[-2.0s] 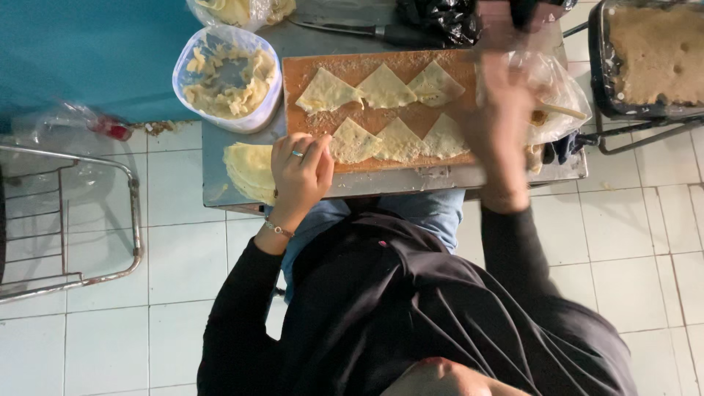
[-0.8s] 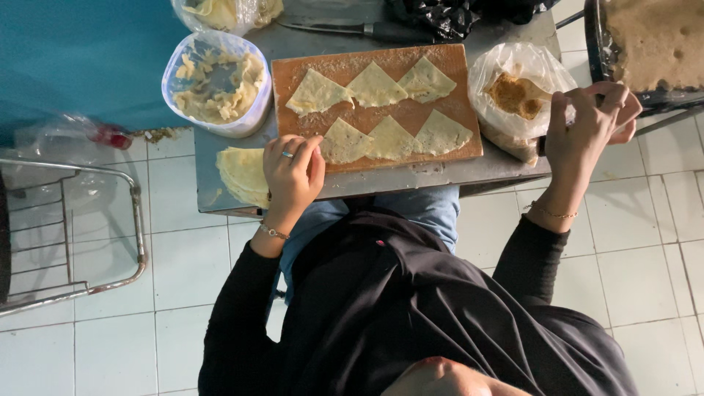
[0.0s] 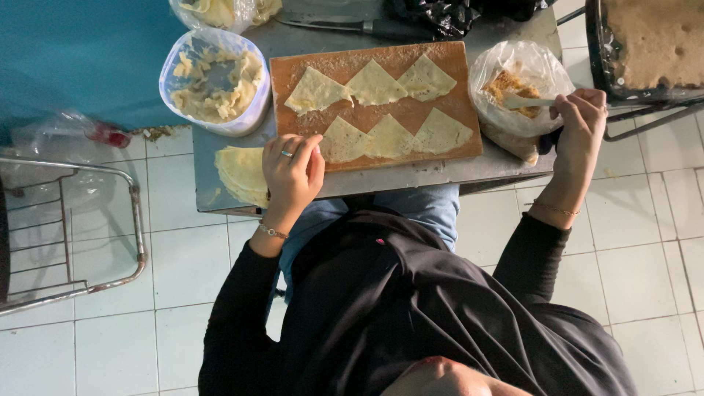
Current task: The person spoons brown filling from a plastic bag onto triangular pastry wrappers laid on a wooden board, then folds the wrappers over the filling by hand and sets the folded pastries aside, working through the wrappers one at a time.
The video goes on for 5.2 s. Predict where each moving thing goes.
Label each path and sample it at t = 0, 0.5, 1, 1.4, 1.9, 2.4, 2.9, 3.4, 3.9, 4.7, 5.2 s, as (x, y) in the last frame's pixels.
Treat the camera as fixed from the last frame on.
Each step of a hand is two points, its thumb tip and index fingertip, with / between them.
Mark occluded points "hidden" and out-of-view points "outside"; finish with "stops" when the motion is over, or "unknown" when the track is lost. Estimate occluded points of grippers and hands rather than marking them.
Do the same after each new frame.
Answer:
pale plastic spoon: (532, 102) (561, 84) (569, 83) (560, 84) (547, 84) (377, 119) (372, 122) (370, 122) (408, 122) (421, 124) (462, 115)
left hand: (316, 148)/(319, 136) (316, 149)/(319, 138) (315, 147)/(319, 137) (315, 149)/(319, 136) (316, 148)/(318, 137) (316, 157)/(322, 141) (324, 159)/(336, 136) (325, 158)/(337, 137) (366, 166)/(376, 143) (381, 164)/(391, 139) (407, 155)/(424, 126)
right hand: (560, 100)/(555, 115) (607, 98)/(599, 104) (610, 97)/(604, 97) (607, 97)/(601, 97) (597, 91)/(588, 96) (405, 111)/(404, 114) (396, 114)/(400, 123) (397, 113)/(401, 121) (441, 117)/(437, 114) (450, 120)/(447, 121) (495, 110)/(496, 119)

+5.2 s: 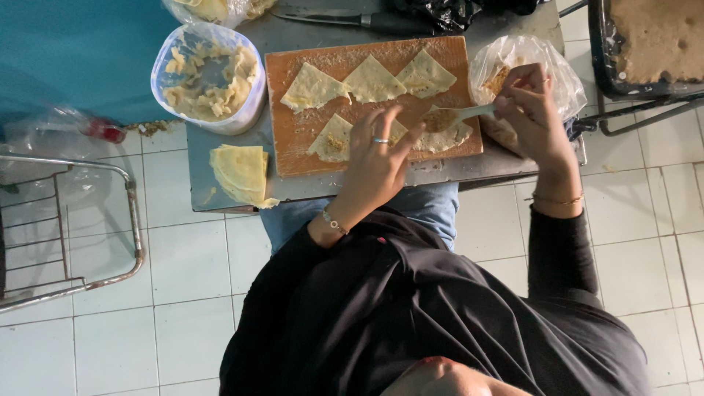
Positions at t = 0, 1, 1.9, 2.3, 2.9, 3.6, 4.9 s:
pale plastic spoon: (461, 113) (471, 110) (380, 63) (338, 60) (332, 60) (332, 55) (395, 55)
left hand: (405, 152)/(423, 123) (420, 148)/(434, 124) (318, 114)/(330, 93) (298, 116)/(313, 76) (295, 115)/(305, 79) (292, 114)/(301, 86) (355, 95)/(369, 76)
right hand: (494, 106)/(495, 116) (501, 100)/(504, 99) (412, 45)/(419, 51) (356, 40)/(359, 43) (345, 39)/(350, 43) (349, 31)/(359, 37) (417, 35)/(423, 40)

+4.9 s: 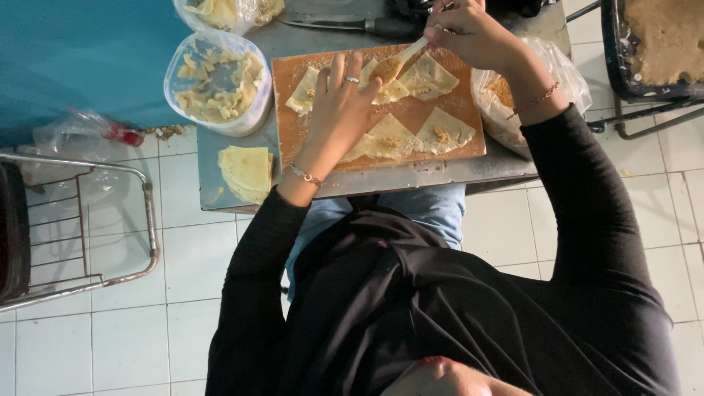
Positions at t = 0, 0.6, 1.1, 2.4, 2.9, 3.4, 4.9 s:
pale plastic spoon: (403, 58) (405, 57) (406, 56) (466, 51) (464, 54) (464, 50) (552, 88)
left hand: (363, 99)/(376, 79) (363, 100)/(377, 76) (361, 105)/(377, 81) (411, 82)/(447, 54) (403, 88)/(427, 69) (406, 83)/(440, 56) (356, 74)/(357, 67)
right hand: (425, 38)/(431, 43) (428, 36)/(434, 40) (429, 36)/(434, 39) (494, 31)/(504, 38) (494, 35)/(502, 40) (492, 32)/(496, 37) (612, 72)/(621, 61)

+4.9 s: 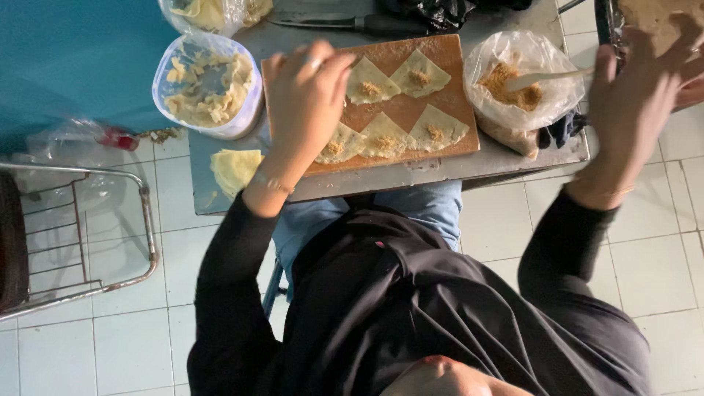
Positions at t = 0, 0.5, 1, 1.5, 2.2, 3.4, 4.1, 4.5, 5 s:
triangular pastry wrapper: (342, 144) (342, 144) (338, 142) (337, 143) (336, 141) (334, 135) (334, 132) stops
left hand: (347, 73)/(348, 66) (322, 153)/(311, 150) (325, 149)/(325, 137) (332, 148)/(335, 124) (334, 161)/(340, 142) (335, 146)/(335, 127) (334, 151)/(334, 138) (333, 145)/(331, 139) (334, 143)/(331, 138)
right hand: (605, 64)/(614, 52) (366, 143)/(373, 133) (358, 140)/(364, 130) (345, 145)/(353, 130) (354, 165)/(348, 141) (349, 149)/(343, 136) (350, 155)/(338, 142) (349, 151)/(342, 140) (345, 146)/(342, 136)

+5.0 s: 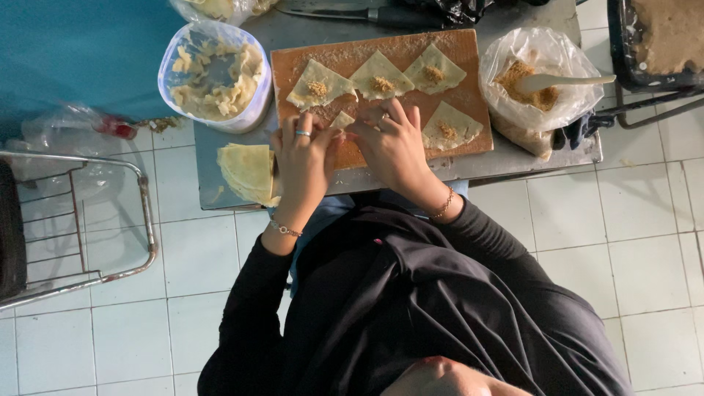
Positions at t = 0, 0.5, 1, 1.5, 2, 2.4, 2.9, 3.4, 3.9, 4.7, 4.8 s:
triangular pastry wrapper: (342, 123) (340, 121) (339, 119) (337, 116) (334, 112) (333, 107) (349, 137) hidden hidden hidden hidden
left hand: (341, 137)/(338, 133) (328, 146)/(338, 130) (326, 145)/(338, 114) (326, 145)/(336, 110) (329, 143)/(323, 120) (313, 134)/(314, 94) (313, 130)/(315, 108) (332, 127)/(332, 106) (371, 147)/(358, 138) (387, 143)/(394, 123) (389, 143)/(396, 125)
right hand: (352, 141)/(349, 131) (352, 134)/(344, 127) (362, 140)/(349, 123) (358, 139)/(346, 119) (350, 134)/(343, 108) (345, 115)/(337, 105) (354, 146)/(348, 141) (405, 1)/outside (421, 142)/(428, 127) (417, 138)/(423, 123) (415, 137)/(424, 119)

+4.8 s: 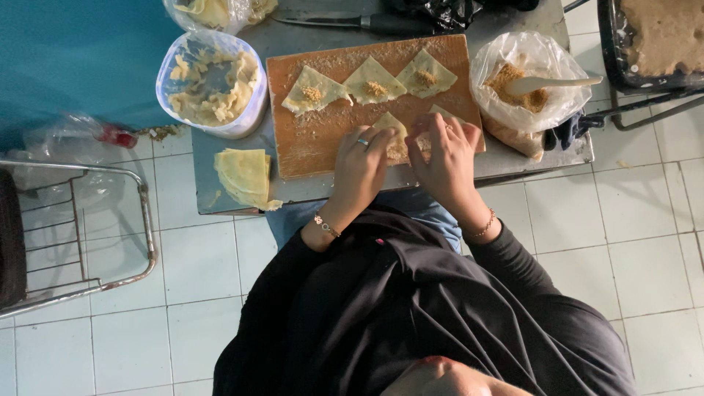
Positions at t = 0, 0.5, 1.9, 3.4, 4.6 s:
triangular pastry wrapper: (394, 137) (390, 137) (388, 127) (385, 122) (382, 112)
left hand: (385, 147)/(391, 129) (387, 147)/(387, 136) (383, 140)/(373, 133) (381, 139)/(382, 128) (370, 142)/(380, 112)
right hand: (410, 140)/(419, 123) (408, 142)/(404, 126) (404, 144)/(396, 136) (389, 144)/(394, 132) (401, 132)/(386, 114)

